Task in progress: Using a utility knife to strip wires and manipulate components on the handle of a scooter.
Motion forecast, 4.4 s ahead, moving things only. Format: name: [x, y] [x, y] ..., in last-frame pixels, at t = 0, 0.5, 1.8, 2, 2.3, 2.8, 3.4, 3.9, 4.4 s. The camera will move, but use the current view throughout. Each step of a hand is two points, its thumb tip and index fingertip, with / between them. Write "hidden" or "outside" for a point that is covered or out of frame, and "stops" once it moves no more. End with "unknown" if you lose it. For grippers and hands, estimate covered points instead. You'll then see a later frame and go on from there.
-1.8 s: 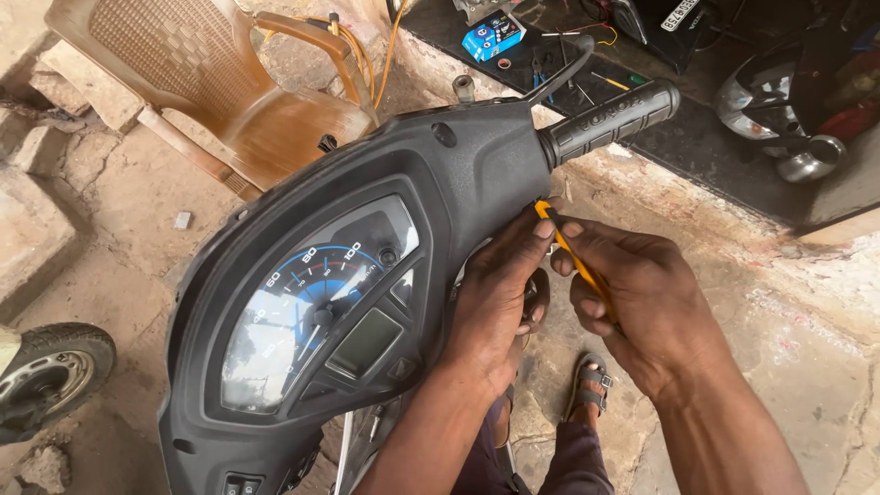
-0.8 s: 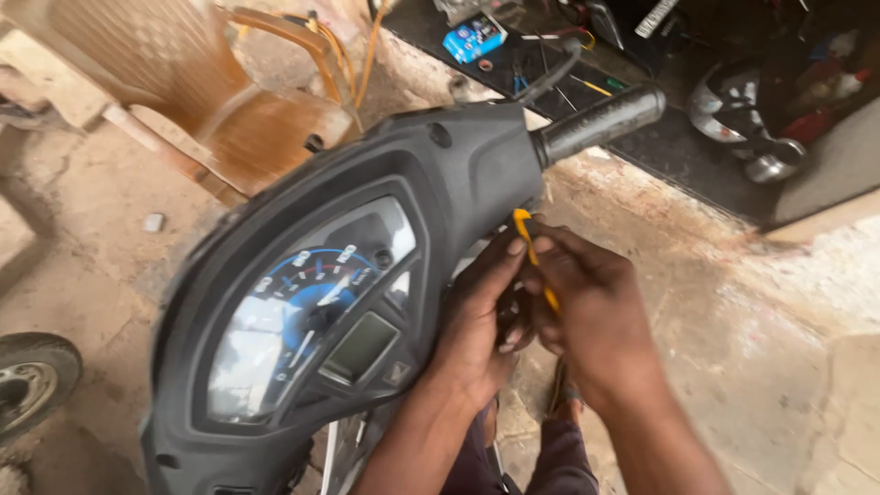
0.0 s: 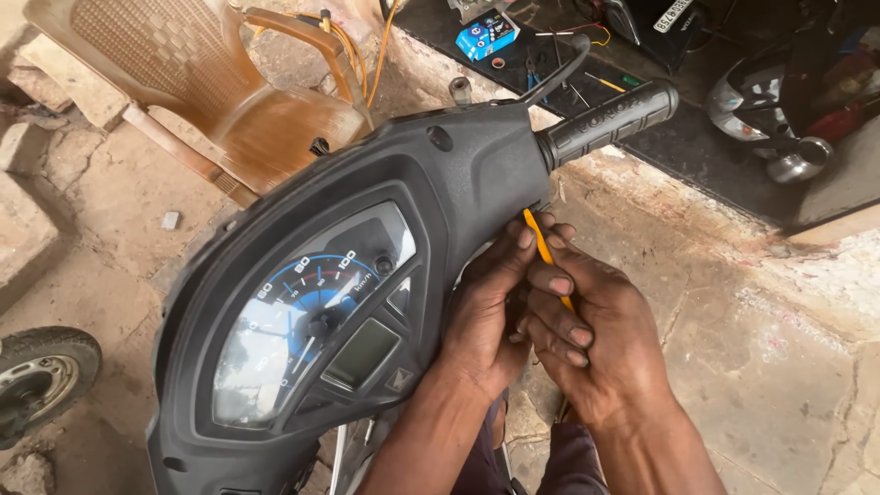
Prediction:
yellow utility knife: [546, 254] [549, 274] [524, 234] [529, 236] [556, 279] [540, 272] [542, 274] [534, 244] [524, 234]
switch connector with wires: hidden hidden hidden hidden [527, 262] [531, 229] [519, 240] [518, 236] hidden
left hand: [520, 234]/[549, 224] [538, 252]/[573, 240] [517, 241]/[546, 220] [525, 242]/[553, 221] [542, 271]/[560, 251] [521, 248]/[554, 232] [528, 252]/[554, 245] [525, 253]/[545, 256] [514, 254]/[542, 244]
right hand: [563, 246]/[529, 238] [571, 261]/[543, 250] [547, 259]/[535, 222] [540, 257]/[533, 226] [566, 282]/[550, 250] [555, 255]/[532, 254] [555, 265]/[533, 247] [545, 268]/[545, 230] [539, 268]/[539, 230]

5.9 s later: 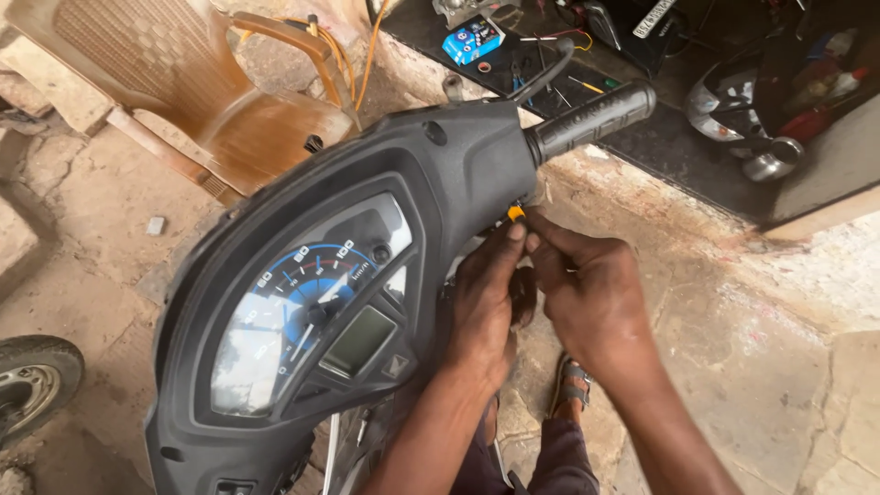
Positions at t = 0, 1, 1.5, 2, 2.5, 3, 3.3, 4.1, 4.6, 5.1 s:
yellow utility knife: [518, 216] [517, 206] [522, 203] [516, 210] [521, 213] [503, 217] [524, 213] [530, 239] [531, 240] [543, 254]
switch connector with wires: hidden hidden hidden hidden hidden hidden [505, 214] [525, 209] [526, 208] [517, 207]
left hand: [516, 226]/[539, 225] [516, 223]/[538, 230] [520, 222]/[535, 226] [518, 225]/[534, 220] [509, 229]/[528, 222] [495, 237]/[511, 218] [512, 229]/[533, 237] [517, 234]/[533, 236] [520, 235]/[532, 225] [525, 230]/[541, 227]
right hand: [539, 240]/[528, 213] [543, 237]/[526, 210] [553, 231]/[535, 207] [535, 237]/[521, 218] [529, 241]/[531, 206] [524, 254]/[514, 212] [536, 240]/[535, 208] [543, 239]/[515, 235] [543, 231]/[520, 236] [552, 241]/[522, 234]

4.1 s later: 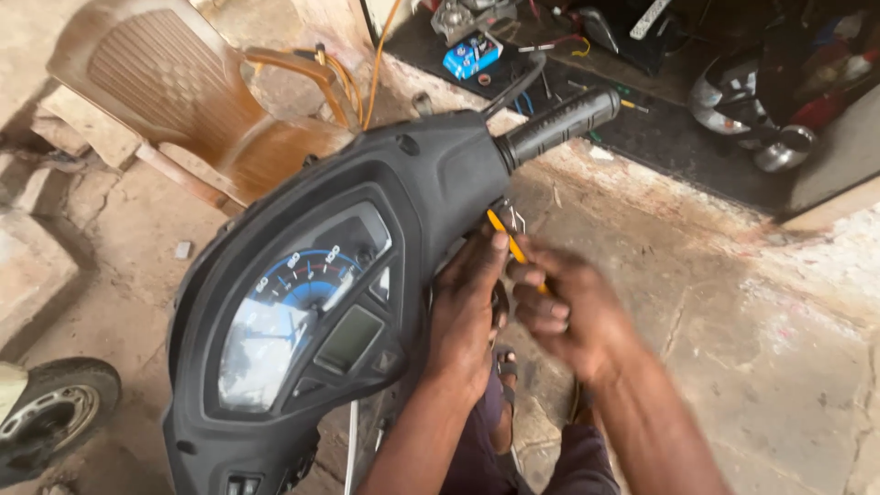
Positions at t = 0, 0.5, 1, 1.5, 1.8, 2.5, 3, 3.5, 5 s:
yellow utility knife: [516, 249] [515, 250] [527, 262] [528, 244] [528, 243] [510, 226] [506, 216] [513, 219] [509, 235]
switch connector with wires: [507, 220] [507, 219] [500, 219] [501, 214] hidden hidden hidden hidden [491, 228]
left hand: [499, 244]/[518, 246] [501, 244]/[516, 235] [506, 240]/[525, 237] [500, 232]/[518, 235] [498, 232]/[517, 241] [504, 235]/[520, 232] [503, 231]/[519, 228] [505, 224]/[520, 228] [504, 242]/[520, 240]
right hand: [528, 248]/[502, 246] [526, 240]/[506, 246] [534, 249]/[508, 244] [520, 251]/[524, 217] [517, 250]/[520, 215] [531, 249]/[532, 217] [542, 251]/[532, 211] [528, 251]/[531, 211] [521, 256]/[522, 232]

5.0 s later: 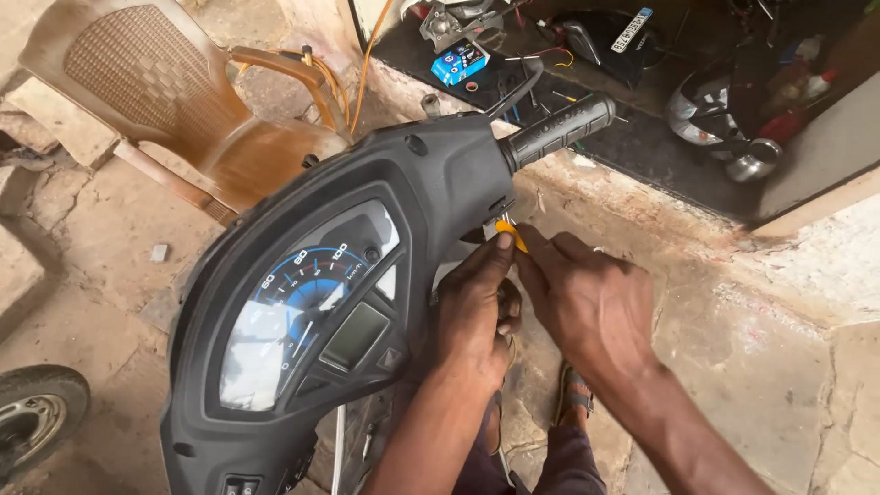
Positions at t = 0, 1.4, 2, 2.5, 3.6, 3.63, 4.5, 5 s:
yellow utility knife: [513, 235] [529, 222] [527, 230] [530, 221] [511, 221] [511, 221] [513, 219] [518, 221]
left hand: [508, 242]/[522, 241] [514, 226]/[527, 228] [521, 234]/[533, 237] [522, 230]/[536, 231] [505, 229]/[525, 222] [504, 228]/[524, 220] [508, 225]/[533, 216] [514, 220]/[536, 225]
right hand: [525, 255]/[525, 232] [532, 235]/[530, 217] [540, 246]/[539, 228] [540, 243]/[544, 215] [528, 251]/[527, 221] [528, 251]/[526, 221] [530, 253]/[530, 221] [536, 248]/[532, 217]

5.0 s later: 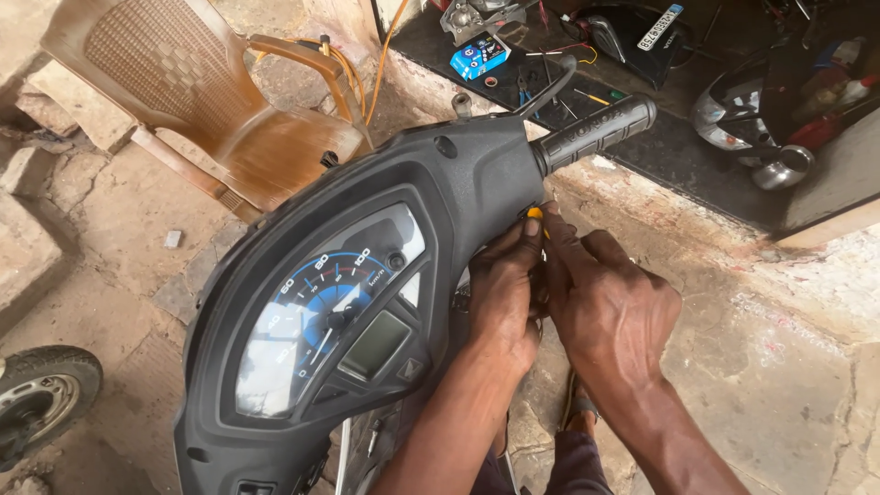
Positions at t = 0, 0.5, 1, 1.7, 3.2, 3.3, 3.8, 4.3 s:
yellow utility knife: [539, 223] [555, 229] [545, 218] [560, 244] [542, 226] [543, 218] [537, 219] [535, 221]
left hand: [534, 221]/[557, 226] [547, 239]/[559, 231] [550, 231]/[561, 249] [552, 235]/[562, 227] [542, 238]/[559, 233] [547, 237]/[565, 234] [538, 234]/[556, 246] [535, 237]/[552, 246]
right hand: [558, 252]/[554, 219] [567, 254]/[565, 222] [571, 249]/[567, 235] [565, 258]/[565, 221] [560, 250]/[548, 227] [563, 243]/[554, 218] [568, 242]/[552, 218] [558, 246]/[545, 219]

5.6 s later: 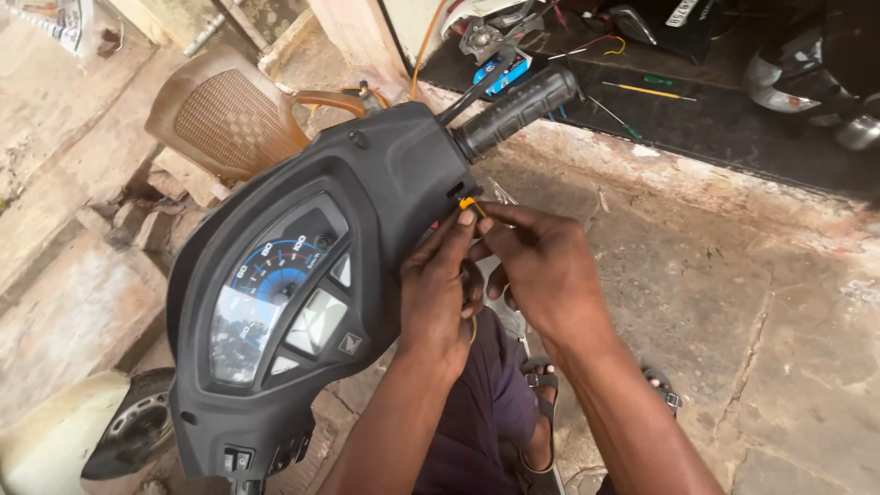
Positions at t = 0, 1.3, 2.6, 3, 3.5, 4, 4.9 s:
yellow utility knife: [476, 210] [448, 195] [435, 187] [468, 224] [458, 209] [465, 208] [467, 198]
switch connector with wires: [459, 210] [454, 225] hidden [459, 227] [453, 190] [452, 194] [451, 201]
left hand: [466, 219]/[486, 213] [439, 200]/[464, 188] [432, 194]/[458, 194] [452, 211]/[477, 216] [445, 204]/[475, 213] [452, 198]/[477, 204] [457, 207]/[488, 203]
right hand: [485, 226]/[474, 212] [452, 205]/[449, 206] [442, 196]/[443, 203] [466, 209]/[460, 226] [457, 201]/[461, 237] [465, 196]/[468, 232] [474, 207]/[480, 224]

